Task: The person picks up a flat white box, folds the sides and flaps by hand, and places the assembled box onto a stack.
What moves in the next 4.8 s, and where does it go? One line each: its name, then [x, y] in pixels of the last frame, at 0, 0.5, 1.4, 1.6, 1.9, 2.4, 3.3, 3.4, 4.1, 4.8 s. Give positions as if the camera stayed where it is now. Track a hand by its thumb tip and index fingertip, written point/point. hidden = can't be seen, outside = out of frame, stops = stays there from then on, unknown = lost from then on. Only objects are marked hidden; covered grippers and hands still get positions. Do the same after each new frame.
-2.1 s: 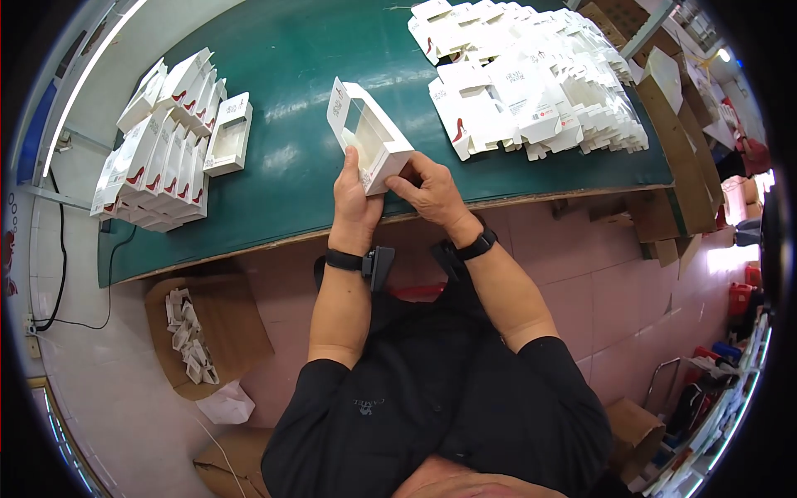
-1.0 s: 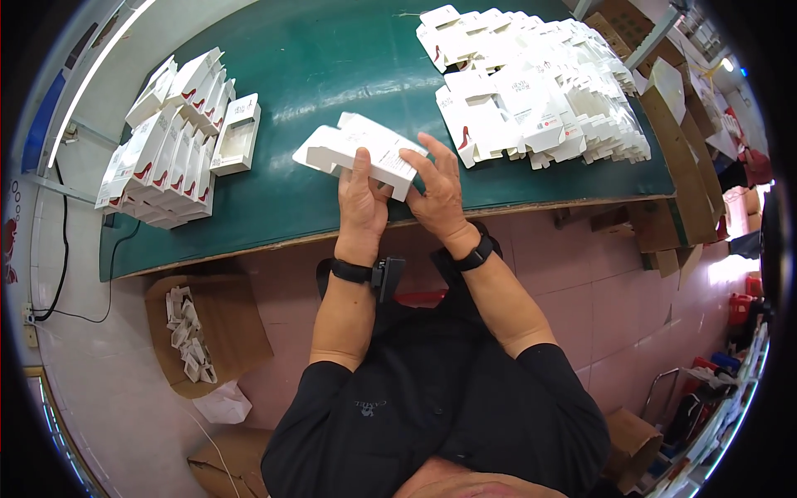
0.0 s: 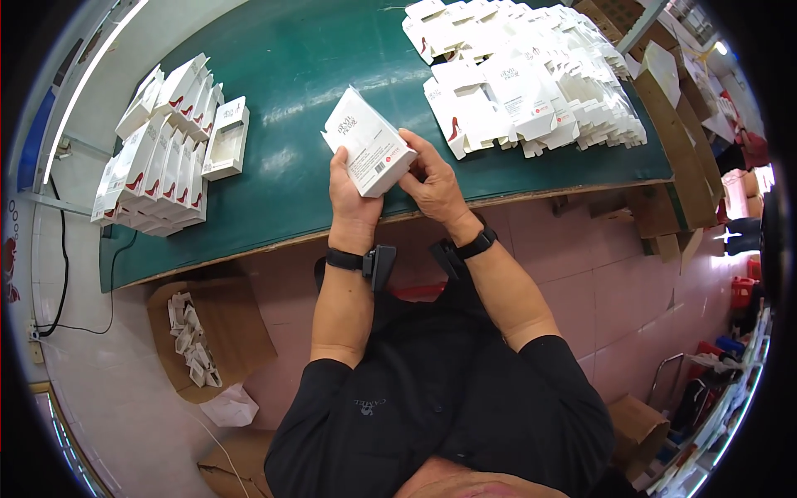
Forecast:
white windowed cardboard box: [369, 142] [360, 147] [357, 144] [362, 142] [354, 137] [363, 143] [370, 141] [373, 138] [480, 83] [480, 103]
left hand: [339, 148]/[361, 130] [337, 153]/[352, 138] [329, 155]/[347, 137] [334, 152]/[351, 135] [326, 150]/[344, 132] [335, 156]/[351, 136] [342, 153]/[345, 149] [349, 152]/[350, 146] [404, 160]/[393, 141] [468, 162]/[454, 123]
right hand: [396, 174]/[402, 134] [398, 172]/[410, 137] [406, 165]/[410, 158] [391, 182]/[393, 172] [387, 197]/[381, 185] [391, 172]/[394, 156] [404, 169]/[397, 162] [408, 166]/[401, 160] [501, 134]/[501, 121] [507, 154]/[505, 135]

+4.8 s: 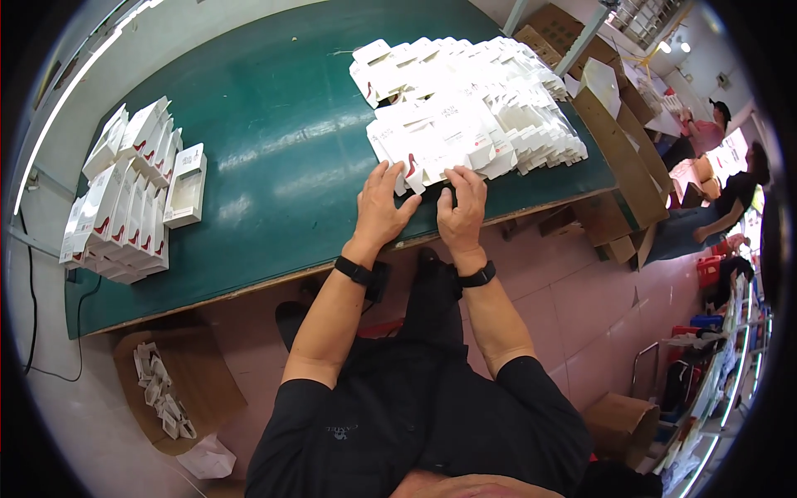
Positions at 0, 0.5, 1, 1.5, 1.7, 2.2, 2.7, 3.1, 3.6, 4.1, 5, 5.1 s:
white windowed cardboard box: [421, 143] [428, 137] [427, 137] [417, 136] [414, 134] [404, 131] [405, 127] [405, 127] [403, 134] stops
left hand: [413, 200]/[397, 164] [407, 195]/[389, 161] [405, 193]/[385, 158] [404, 192]/[383, 157] [407, 191]/[385, 154] [407, 193]/[386, 151] [406, 193]/[389, 149] [404, 192]/[386, 149] [402, 192]/[384, 153] [361, 200]/[336, 166] [200, 206]/[173, 203] [198, 205]/[172, 202]
right hand: [449, 189]/[446, 171] [435, 189]/[439, 188] [442, 176]/[430, 176] [426, 172]/[417, 168] [426, 171]/[420, 167] [423, 167]/[418, 165] [418, 159]/[410, 164] [429, 163]/[422, 163] [434, 169]/[428, 168] [413, 185]/[409, 189] [396, 196]/[397, 196] [393, 195]/[394, 196]

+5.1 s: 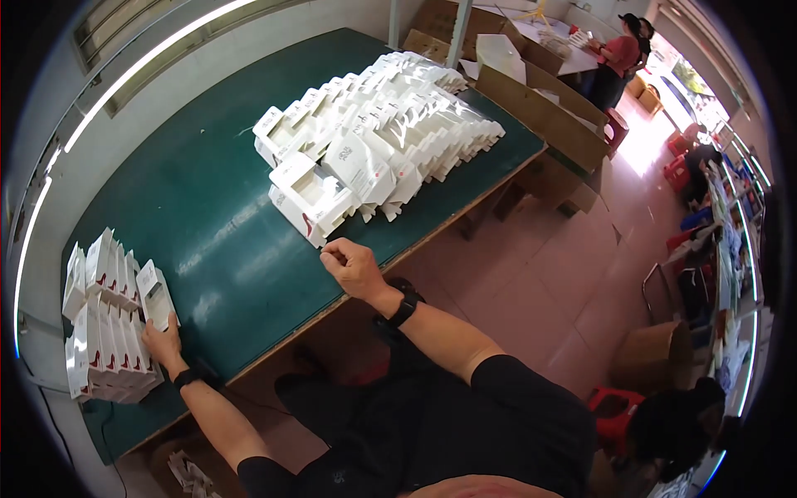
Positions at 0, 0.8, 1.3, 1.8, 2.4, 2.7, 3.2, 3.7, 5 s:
white windowed cardboard box: [157, 296] [270, 265] [255, 274] [254, 276] [255, 275] [251, 267] [254, 275] [259, 268] [253, 278]
left hand: [170, 317]/[147, 321] [299, 313]/[252, 295] [251, 289]/[258, 274] [245, 291]/[259, 273] [248, 290]/[261, 272] [254, 288]/[264, 271] [245, 291]/[252, 273] [252, 286]/[262, 269] [248, 288]/[256, 270]
right hand: [323, 254]/[325, 254] [287, 295]/[288, 264] [290, 287]/[282, 266] [283, 300]/[286, 289] [284, 306]/[283, 285] [285, 301]/[285, 271] [291, 290]/[287, 248] [295, 287]/[289, 249] [299, 276]/[289, 258]

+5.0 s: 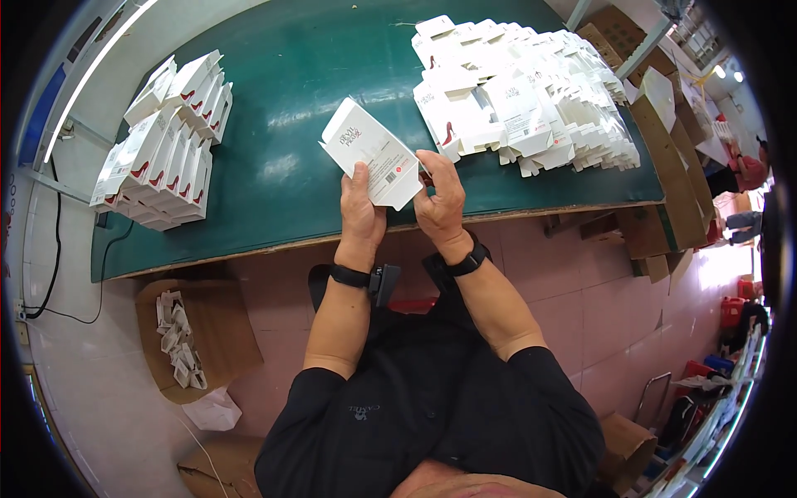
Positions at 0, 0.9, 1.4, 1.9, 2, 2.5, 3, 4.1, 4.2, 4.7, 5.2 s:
white windowed cardboard box: [372, 154] [371, 152] [370, 154] [363, 152] [364, 151] [384, 157] [396, 146] [471, 108] stops
left hand: [355, 163]/[369, 151] [352, 164]/[367, 150] [347, 165]/[368, 151] [348, 167]/[367, 155] [351, 165]/[364, 159] [359, 167]/[364, 163] [357, 169]/[360, 162] [385, 174]/[384, 166] [382, 174]/[381, 165] [192, 151]/[163, 148] [148, 162]/[110, 164]
right hand: [417, 177]/[420, 154] [397, 181]/[406, 153] [379, 200]/[391, 163] [388, 201]/[387, 174] [394, 205]/[391, 180] [424, 183]/[418, 175] [434, 175]/[429, 166] [425, 183]/[419, 175] [422, 184]/[417, 176] [420, 187]/[417, 182] unknown

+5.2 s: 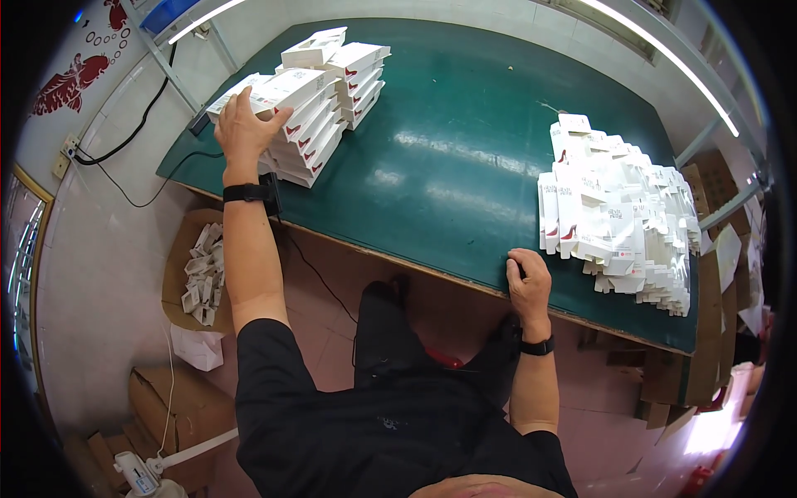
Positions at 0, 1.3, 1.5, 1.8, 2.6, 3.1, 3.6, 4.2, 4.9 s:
white windowed cardboard box: [280, 92] [494, 235] [477, 246] [468, 218] [474, 219] [467, 219] [469, 222] [475, 221] [484, 222]
left hand: [288, 109]/[247, 88] [464, 271]/[441, 215] [454, 237]/[448, 215] [443, 217]/[454, 209] [450, 219]/[454, 206] [453, 217]/[460, 209] [450, 219]/[445, 211] [449, 223]/[452, 219] [443, 220]/[454, 215]

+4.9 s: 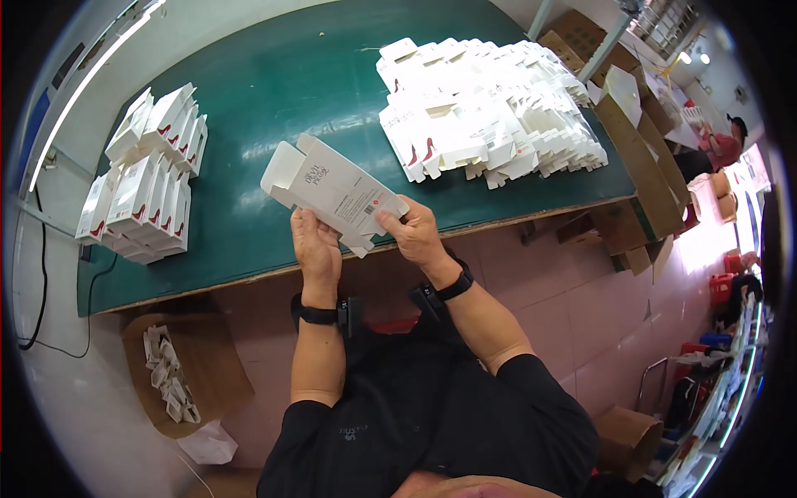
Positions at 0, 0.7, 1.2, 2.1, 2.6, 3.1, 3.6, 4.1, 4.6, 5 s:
white windowed cardboard box: [334, 190] [455, 128] [438, 134] [432, 137] [408, 137] [394, 137] [391, 136] [394, 140] [391, 141] [384, 138]
left hand: [301, 211]/[310, 200] [345, 214]/[340, 202] [405, 168]/[387, 153] [406, 160]/[380, 145] [388, 160]/[368, 149] [378, 164]/[358, 153] [375, 165]/[354, 155] [379, 172]/[362, 160] [368, 169]/[356, 163] [361, 169]/[351, 164]
right hand: [380, 212]/[375, 207] [461, 167]/[452, 141] [439, 183]/[432, 160] [459, 171]/[466, 158] [440, 173]/[443, 160] [437, 168]/[446, 158] [426, 153]/[433, 153] [423, 157]/[424, 159] [414, 147]/[413, 166] [405, 147]/[398, 149]

